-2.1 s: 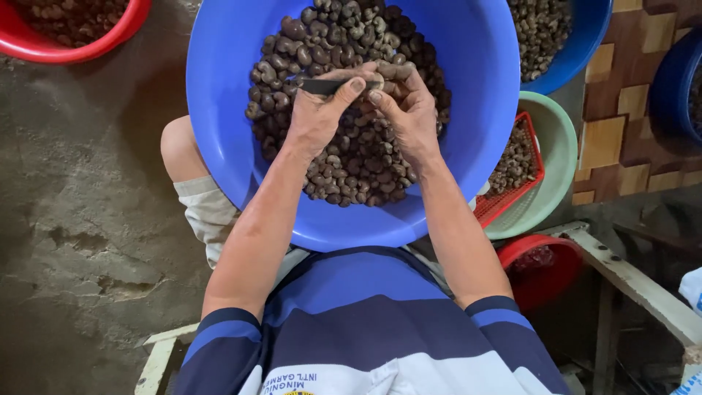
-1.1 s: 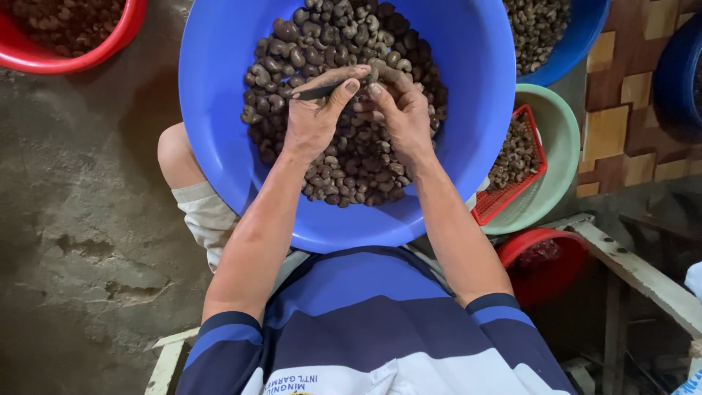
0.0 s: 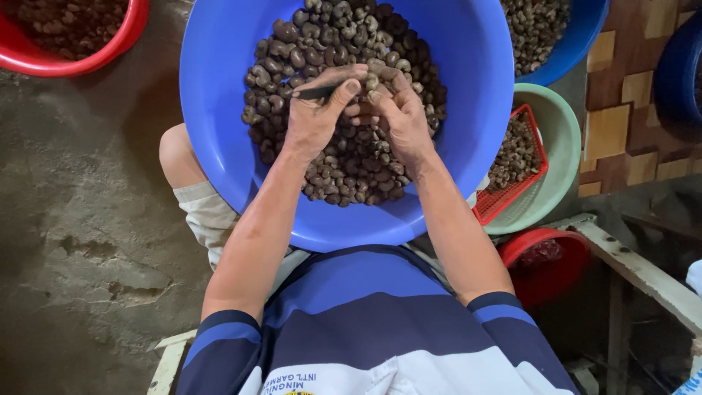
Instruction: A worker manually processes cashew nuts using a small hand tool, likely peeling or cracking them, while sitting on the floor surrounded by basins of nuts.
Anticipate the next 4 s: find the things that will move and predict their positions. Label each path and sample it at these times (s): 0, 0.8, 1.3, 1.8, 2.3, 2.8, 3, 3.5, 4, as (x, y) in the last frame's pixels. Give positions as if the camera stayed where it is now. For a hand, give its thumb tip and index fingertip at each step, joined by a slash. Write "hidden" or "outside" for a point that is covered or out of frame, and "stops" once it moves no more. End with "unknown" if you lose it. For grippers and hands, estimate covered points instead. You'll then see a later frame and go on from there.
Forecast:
cashew nut: (372, 81) (580, 139) hidden hidden hidden hidden hidden hidden hidden
left hand: (356, 88)/(361, 76) (357, 85)/(360, 74) (354, 87)/(357, 77) (349, 91)/(355, 108) (343, 87)/(350, 80) stops
right hand: (373, 95)/(371, 66) (567, 145)/(592, 127) (537, 153)/(552, 135) (394, 160)/(388, 144) (369, 89)/(364, 80) (364, 97)/(366, 84) (361, 100)/(363, 78) (364, 101)/(363, 77) (365, 101)/(363, 84)

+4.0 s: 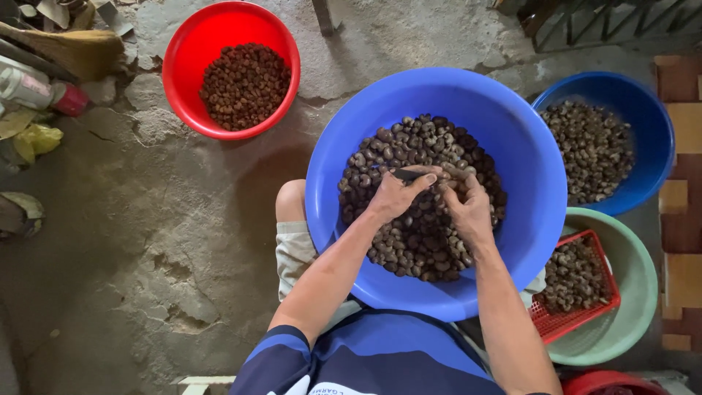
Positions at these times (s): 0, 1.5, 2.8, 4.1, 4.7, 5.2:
small black peeling knife: (409, 176) (417, 172) (410, 175) (393, 170) (413, 161) (416, 159)
cashew nut: (444, 179) (455, 174) (447, 181) (472, 178) hidden hidden
left hand: (432, 179)/(438, 172) (446, 172)/(452, 169) (434, 177)/(440, 173) (432, 168)/(425, 163) (436, 162)/(439, 154) (442, 162)/(444, 162)
right hand: (446, 186)/(446, 174) (456, 184)/(460, 170) (447, 186)/(445, 180) (461, 185)/(464, 177) (633, 317)/(642, 313) (451, 241)/(456, 223)

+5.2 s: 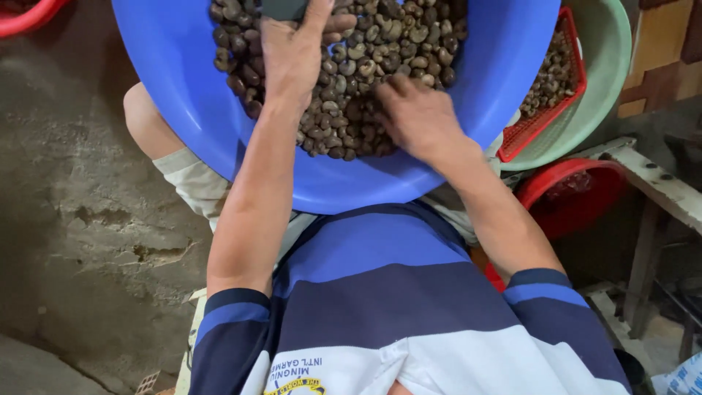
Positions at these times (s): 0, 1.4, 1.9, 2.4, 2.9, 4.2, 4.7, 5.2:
small black peeling knife: (285, 8) (285, 17) (285, 24) (280, 33) (288, 35) (294, 39) (292, 34) (290, 44)
cashew nut: hidden outside outside (341, 13) (339, 17) (344, 21) stops
left hand: outside (332, 4)/outside outside (319, 16)/outside (330, 20)/(337, 5) (332, 22)/(338, 9) (325, 22)/(334, 9) (330, 19)/outside
right hand: (385, 114)/(384, 87) (361, 8)/outside (338, 16)/outside (343, 23)/outside (337, 29)/outside (342, 35)/outside (348, 27)/(350, 7) (348, 19)/outside

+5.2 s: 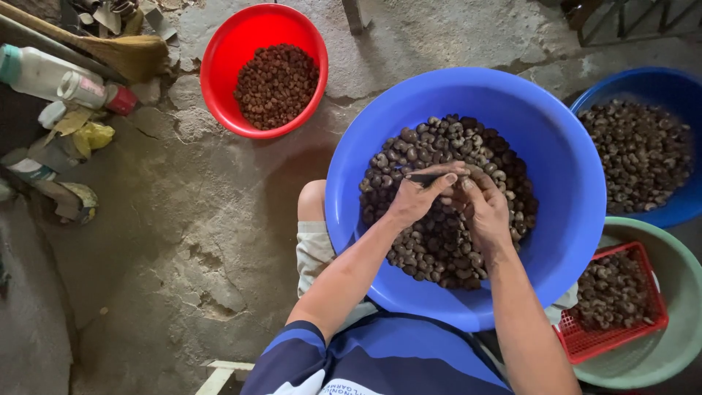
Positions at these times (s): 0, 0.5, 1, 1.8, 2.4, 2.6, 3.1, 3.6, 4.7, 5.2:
small black peeling knife: (426, 179) (426, 181) (427, 181) (422, 177) (428, 164) (435, 164) (435, 163) (435, 164) (416, 170) (416, 169)
right hand: (466, 180)/(463, 166) (469, 184)/(463, 169) (469, 183)/(464, 169) (468, 186)/(461, 180) (676, 289)/(673, 283) (636, 325)/(653, 321) (558, 232)/(561, 220) (467, 217)/(467, 209) (459, 177)/(462, 168) (467, 176)/(467, 167)

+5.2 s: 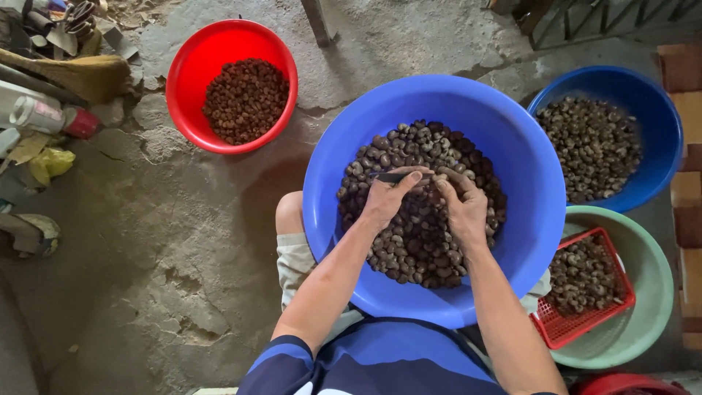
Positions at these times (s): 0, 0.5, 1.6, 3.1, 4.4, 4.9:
small black peeling knife: (393, 178) (396, 182) (392, 179) (388, 175) (408, 180) (409, 186)
left hand: (421, 173)/(428, 170) (427, 177)/(434, 172) (424, 174)/(432, 170) (415, 174)/(423, 168) (415, 178)/(421, 183) (416, 179)/(414, 196)
right hand: (443, 181)/(443, 171) (444, 182)/(443, 170) (439, 184)/(445, 182) (556, 204)/(558, 198) (416, 254)/(418, 244) (413, 269)/(413, 258)

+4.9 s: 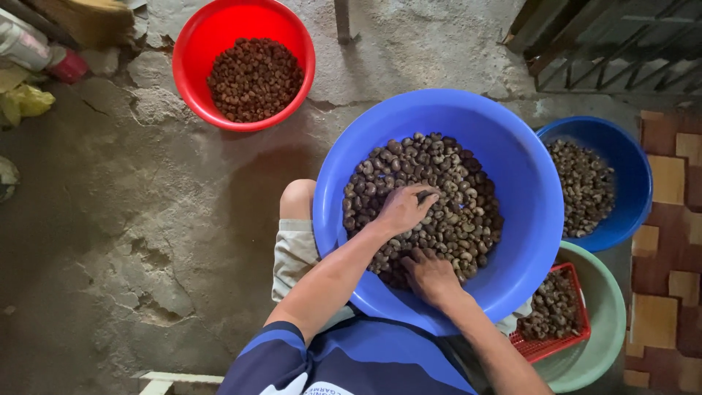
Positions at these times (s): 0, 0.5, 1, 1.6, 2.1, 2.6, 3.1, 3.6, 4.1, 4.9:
small black peeling knife: (424, 195) (427, 195) (414, 180) (418, 187) (418, 180) (416, 185) stops
cashew nut: hidden hidden (435, 232) (459, 196) (444, 196) (452, 189) (447, 189) stops
left hand: (435, 189)/(426, 206) (434, 195)/(427, 200) (431, 175)/(434, 173) (431, 189)/(441, 184) (429, 187)/(435, 179) (435, 186)/(440, 181) stops
right hand: (408, 276)/(409, 266) (414, 274)/(409, 263) (433, 237)/(430, 235) (460, 193)/(452, 190) (454, 199)/(445, 190) (455, 196)/(445, 192) (453, 195)/(451, 192) stops

